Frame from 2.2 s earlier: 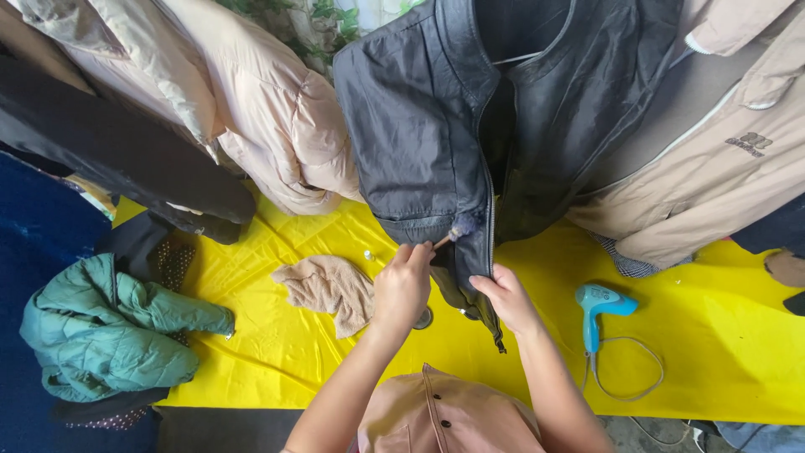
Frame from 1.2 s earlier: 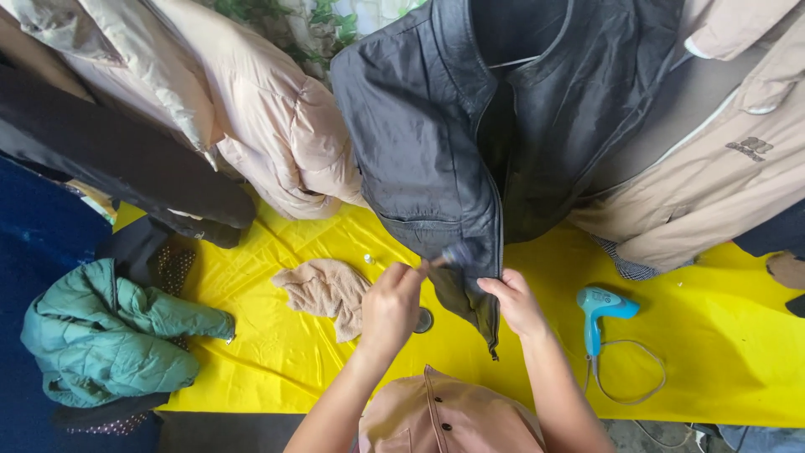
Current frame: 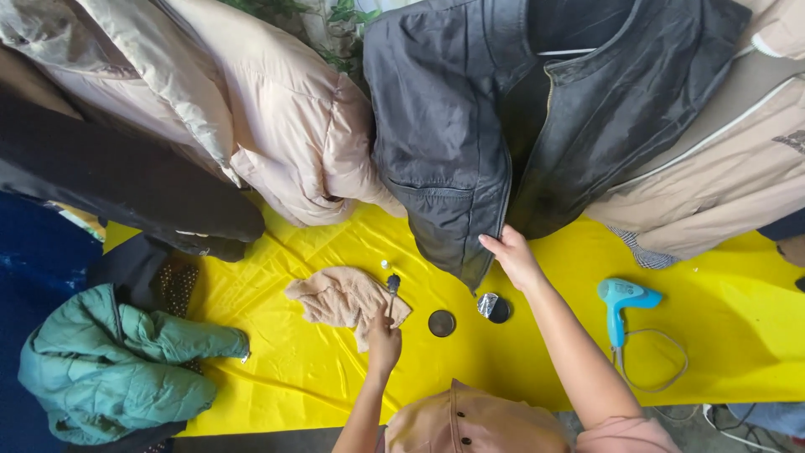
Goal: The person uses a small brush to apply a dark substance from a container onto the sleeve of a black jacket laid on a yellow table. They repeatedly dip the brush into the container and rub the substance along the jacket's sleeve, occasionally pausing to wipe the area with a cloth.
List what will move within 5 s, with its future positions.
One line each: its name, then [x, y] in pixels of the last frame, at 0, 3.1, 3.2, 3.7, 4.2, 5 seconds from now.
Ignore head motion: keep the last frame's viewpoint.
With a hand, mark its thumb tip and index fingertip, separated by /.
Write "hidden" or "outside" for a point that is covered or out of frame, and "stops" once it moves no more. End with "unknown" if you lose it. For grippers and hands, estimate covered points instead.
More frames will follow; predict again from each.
small wooden-handled brush: [391, 297] [427, 283] stops
small white spray bottle: [385, 266] [470, 316] [494, 323] [542, 270] [582, 234] [513, 230]
black leather jacket: [516, 126] [522, 99] stops
left hand: [392, 330]/[385, 302] [471, 328]/[461, 296] [497, 333]/[483, 299] [546, 275]/[515, 241] [586, 247]/[571, 212] [514, 242]/[523, 241]
right hand: [480, 237]/[477, 224] [573, 356]/[564, 339] [540, 341]/[531, 319] [539, 271]/[535, 269] [584, 227]/[575, 232] [640, 230]/[623, 221]

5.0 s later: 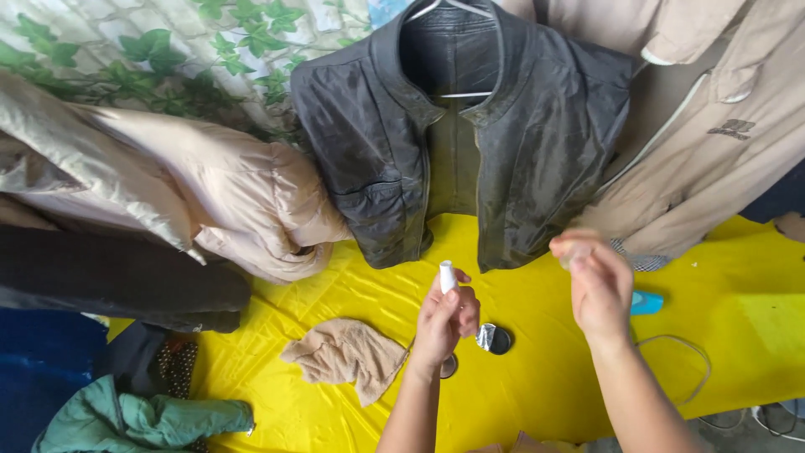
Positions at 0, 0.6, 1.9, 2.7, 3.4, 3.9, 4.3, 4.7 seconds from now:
small white spray bottle: [448, 281] [379, 299] [368, 342] [376, 301] [408, 290] [403, 263] [413, 285] [407, 288]
black leather jacket: [455, 145] [455, 145] [426, 159] [444, 167] [452, 161] stops
left hand: [455, 291]/[467, 287] [384, 304]/[394, 294] [377, 341]/[357, 322] [380, 298]/[367, 277] [411, 293]/[403, 269] [406, 264]/[401, 240] [416, 290]/[410, 268] [412, 288]/[402, 267]
right hand: [575, 260]/[560, 252] [541, 341]/[540, 333] [410, 322]/[413, 326] [429, 305]/[427, 309] [439, 294]/[438, 294] stops

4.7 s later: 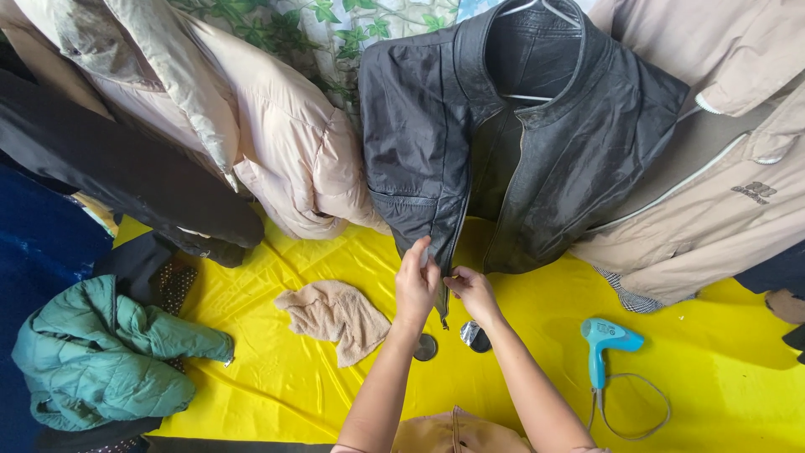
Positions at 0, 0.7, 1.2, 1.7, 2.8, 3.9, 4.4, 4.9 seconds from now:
small white spray bottle: [424, 257] [427, 241] hidden hidden hidden [407, 255] [385, 257] [380, 293]
left hand: [428, 259]/[425, 236] [430, 245]/[429, 221] [443, 225]/[450, 204] [442, 246]/[447, 224] [440, 244]/[444, 222] [420, 267]/[421, 241] [388, 266]/[386, 243] [383, 297]/[383, 287]
right hand: [446, 279]/[444, 281] [444, 280]/[444, 283] [442, 284]/[445, 287] [445, 281]/[448, 279] [447, 272]/[450, 276] [394, 257]/[396, 225] unknown

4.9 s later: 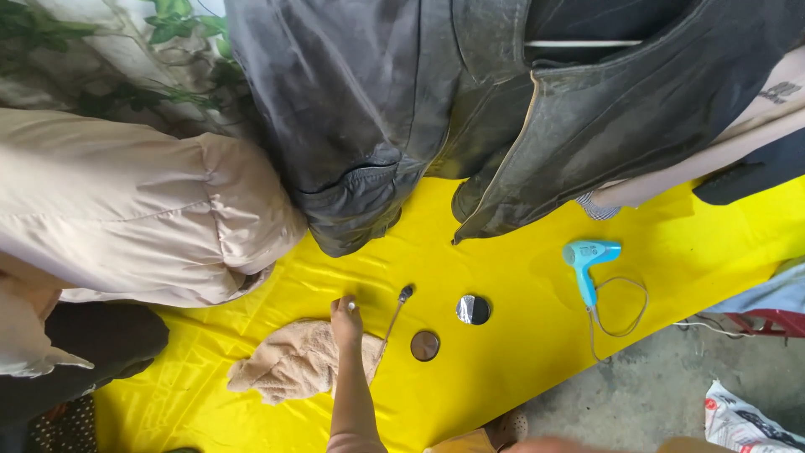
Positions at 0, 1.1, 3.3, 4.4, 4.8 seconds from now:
small wooden-handled brush: [396, 315] [385, 301] [359, 395] [477, 399] [457, 373]
black leather jacket: [484, 107] [484, 107] [465, 103] [560, 197] [576, 200]
left hand: [356, 309]/[352, 298] [384, 338]/[383, 330] [365, 448]/[367, 420] outside [465, 451]/[462, 424]

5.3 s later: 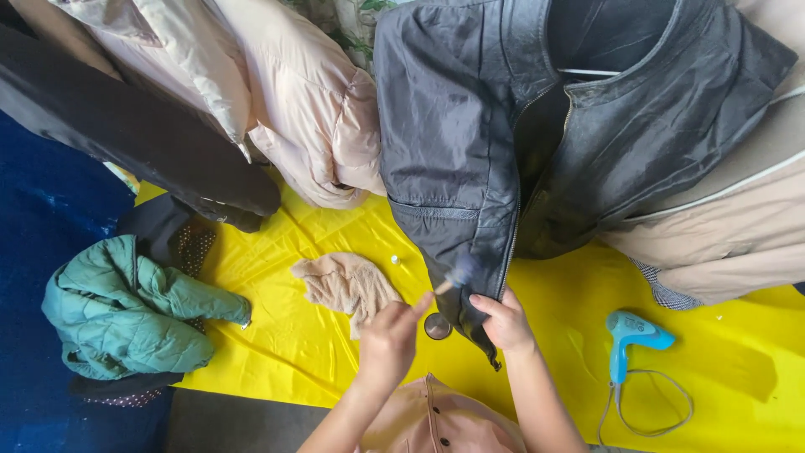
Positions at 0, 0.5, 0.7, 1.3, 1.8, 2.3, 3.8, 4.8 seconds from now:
small wooden-handled brush: [448, 283] [465, 286] [459, 255] [474, 296] [476, 289] [477, 278] [464, 261] [472, 296]
left hand: [402, 317]/[426, 295] [411, 325]/[445, 296] [420, 304]/[440, 269] [421, 332]/[455, 306] [441, 314]/[460, 299] [445, 303]/[462, 289] [433, 299]/[446, 273] [437, 335]/[459, 304]
right hand: [473, 298]/[471, 278] [473, 302]/[466, 282] [473, 301]/[467, 277] [478, 295]/[480, 278] [473, 300]/[484, 264] [479, 298]/[491, 262] [482, 297]/[484, 271] [479, 308]/[474, 286]

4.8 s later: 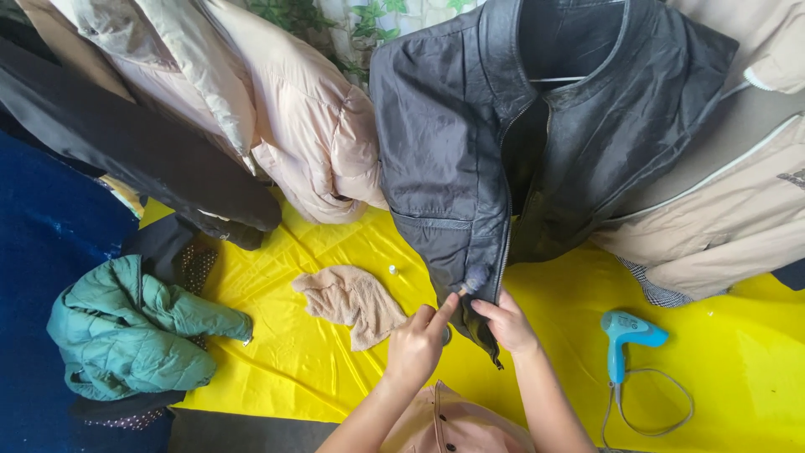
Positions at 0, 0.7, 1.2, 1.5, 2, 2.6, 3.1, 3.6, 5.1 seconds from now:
small wooden-handled brush: [464, 288] [465, 264] [466, 278] [470, 273] [442, 271] [424, 239] [445, 272] [455, 267] [455, 279]
left hand: [433, 328]/[452, 295] [434, 294]/[451, 272] [436, 307]/[455, 284] [440, 309]/[458, 281] [435, 302]/[429, 275] [436, 279]/[426, 267] [419, 314]/[429, 288] [423, 298]/[433, 279] [423, 309]/[441, 291]

